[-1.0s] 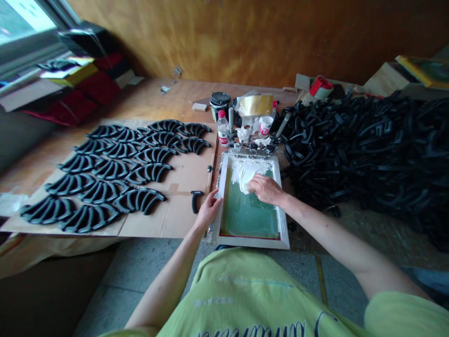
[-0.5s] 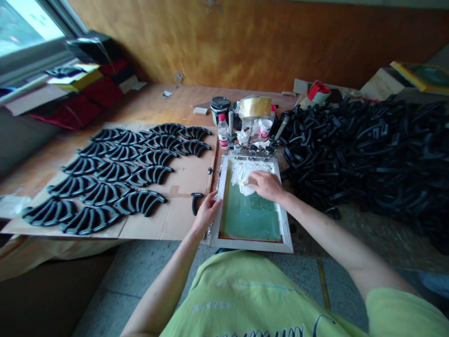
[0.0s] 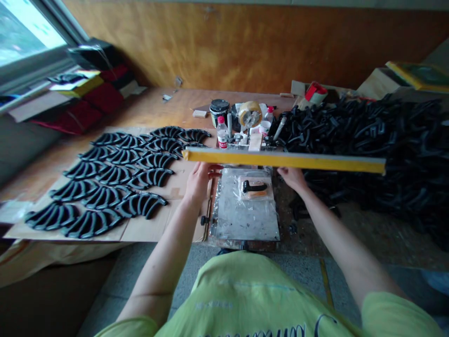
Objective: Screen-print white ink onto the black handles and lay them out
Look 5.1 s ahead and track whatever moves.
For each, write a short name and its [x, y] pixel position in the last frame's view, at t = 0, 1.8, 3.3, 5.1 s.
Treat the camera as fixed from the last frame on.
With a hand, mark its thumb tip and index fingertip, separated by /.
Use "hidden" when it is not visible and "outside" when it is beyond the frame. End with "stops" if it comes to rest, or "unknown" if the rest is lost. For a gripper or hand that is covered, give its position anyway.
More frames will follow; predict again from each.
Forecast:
screen printing frame: [270, 157] [257, 198] [262, 177] [256, 197]
left hand: [206, 156]/[216, 156] [210, 183]/[219, 182] [207, 164]/[217, 165] [207, 183]/[219, 182]

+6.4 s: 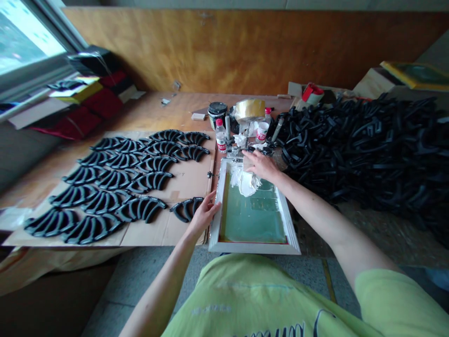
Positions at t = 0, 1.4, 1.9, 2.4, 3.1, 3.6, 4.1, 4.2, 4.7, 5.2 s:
screen printing frame: [253, 206] [269, 163] [268, 159] [257, 201] [252, 203] [251, 205] [268, 167] [271, 163] [255, 158] [255, 158]
small wooden squeegee: [248, 162] [250, 144] [250, 144] [250, 144] [252, 189] [250, 179] [249, 145] stops
black curved handle: hidden [170, 217] [169, 218] [169, 218] [169, 218] [169, 218] [169, 218] [169, 218] [169, 218] [163, 224]
black curved handle: hidden [299, 186] [253, 189] hidden hidden hidden [254, 189] [254, 189] [201, 221] [197, 206]
left hand: [221, 202]/[218, 192] [176, 217]/[176, 229] [204, 161]/[210, 165] [205, 187]/[217, 187] [222, 206]/[219, 199] [222, 205]/[219, 197] [203, 158]/[214, 159] [202, 155]/[212, 155] [190, 215]/[195, 222] [166, 224]/[169, 233]
right hand: [248, 170]/[243, 154] [300, 195]/[298, 185] [258, 187]/[263, 183] [282, 178]/[278, 177] [253, 189]/[252, 192] [248, 184]/[245, 177] [275, 171]/[274, 168] [266, 185]/[264, 179] [202, 223]/[202, 215] [189, 217]/[192, 211]

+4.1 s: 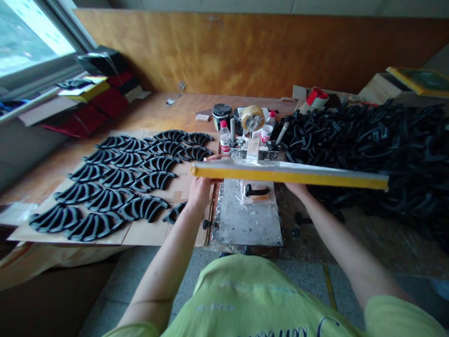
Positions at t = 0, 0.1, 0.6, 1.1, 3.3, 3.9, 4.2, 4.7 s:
screen printing frame: [274, 170] [276, 166] [261, 162] [261, 162] [261, 162] [272, 165] [276, 165] [262, 205]
black curved handle: [257, 192] [256, 192] [203, 222] [199, 207] hidden hidden hidden hidden
black curved handle: hidden hidden hidden hidden [302, 192] [258, 192] [255, 192] hidden
left hand: [208, 159]/[219, 161] [208, 157]/[217, 157] [193, 215]/[198, 223] [168, 224]/[171, 233] unknown
right hand: [279, 174]/[278, 171] [269, 188]/[267, 182] [204, 224]/[204, 216] [191, 218]/[194, 211] [295, 201]/[294, 194] [266, 195]/[255, 188] [253, 198]/[248, 191] [289, 177]/[286, 175]

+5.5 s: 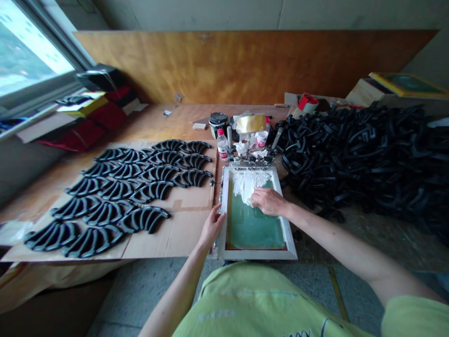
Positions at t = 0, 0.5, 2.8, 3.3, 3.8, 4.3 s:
small wooden squeegee: [255, 199] [253, 172] [253, 161] [253, 173] [256, 193] [253, 166]
left hand: [225, 213]/[222, 205] [224, 210]/[220, 201] [214, 195]/[221, 191] [226, 210]/[222, 202] [226, 210]/[223, 203] [222, 204]/[221, 197]
right hand: [256, 200]/[254, 201] [251, 177]/[248, 164] [280, 182]/[277, 181] [256, 175]/[254, 174] [257, 196]/[255, 199] [256, 171]/[252, 158]

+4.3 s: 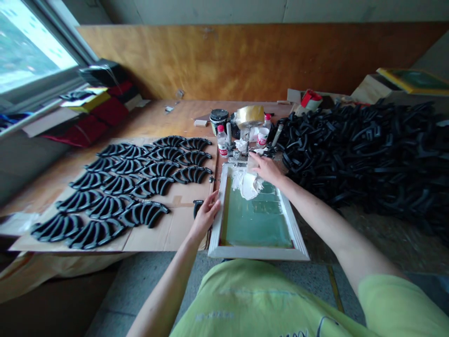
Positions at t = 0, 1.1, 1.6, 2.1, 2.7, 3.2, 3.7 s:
screen printing frame: [254, 212] [265, 167] [265, 167] [259, 205] [252, 209] [254, 209] [266, 180]
small wooden squeegee: [253, 163] [259, 152] [259, 152] [259, 152] [252, 188] [254, 194] [254, 155]
black curved handle: hidden [313, 186] [259, 194] hidden hidden hidden hidden
left hand: [220, 201]/[220, 194] [190, 210]/[191, 218] [200, 170]/[206, 176] [212, 190]/[221, 189] [223, 208]/[220, 200] [223, 208]/[220, 200] [209, 169]/[218, 168]
right hand: [255, 169]/[252, 155] [306, 192]/[301, 192] [268, 195]/[260, 192] [288, 178]/[282, 174] [257, 190]/[254, 191] [254, 196]/[251, 195] [285, 165]/[283, 161]

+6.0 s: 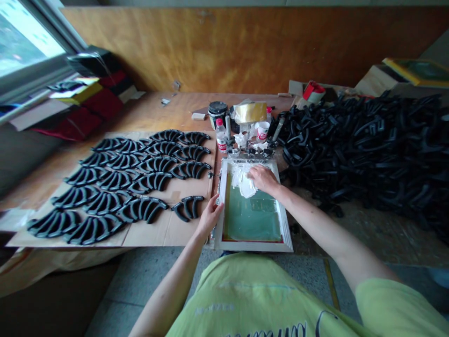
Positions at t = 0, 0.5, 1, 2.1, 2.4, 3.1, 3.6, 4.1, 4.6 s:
screen printing frame: [253, 204] [253, 205] [259, 193] [281, 158] [281, 158] [258, 195] [253, 205] stops
small wooden squeegee: [252, 175] [251, 195] [251, 150] [251, 150] [251, 150] [251, 150] [250, 163] [243, 169] [243, 183]
black curved handle: hidden hidden hidden [301, 174] [271, 178] hidden hidden hidden hidden
left hand: [223, 204]/[220, 195] [223, 204]/[219, 196] [204, 175]/[216, 175] [178, 217]/[178, 226] [179, 209]/[181, 216] [206, 180]/[219, 182] [223, 203]/[220, 196] stops
right hand: [254, 178]/[251, 179] [254, 192]/[251, 195] [281, 156]/[279, 151] [297, 177]/[301, 172] [274, 184]/[271, 178] [283, 173]/[280, 172] [250, 168]/[247, 159] [249, 175]/[244, 168] [254, 186]/[252, 188]

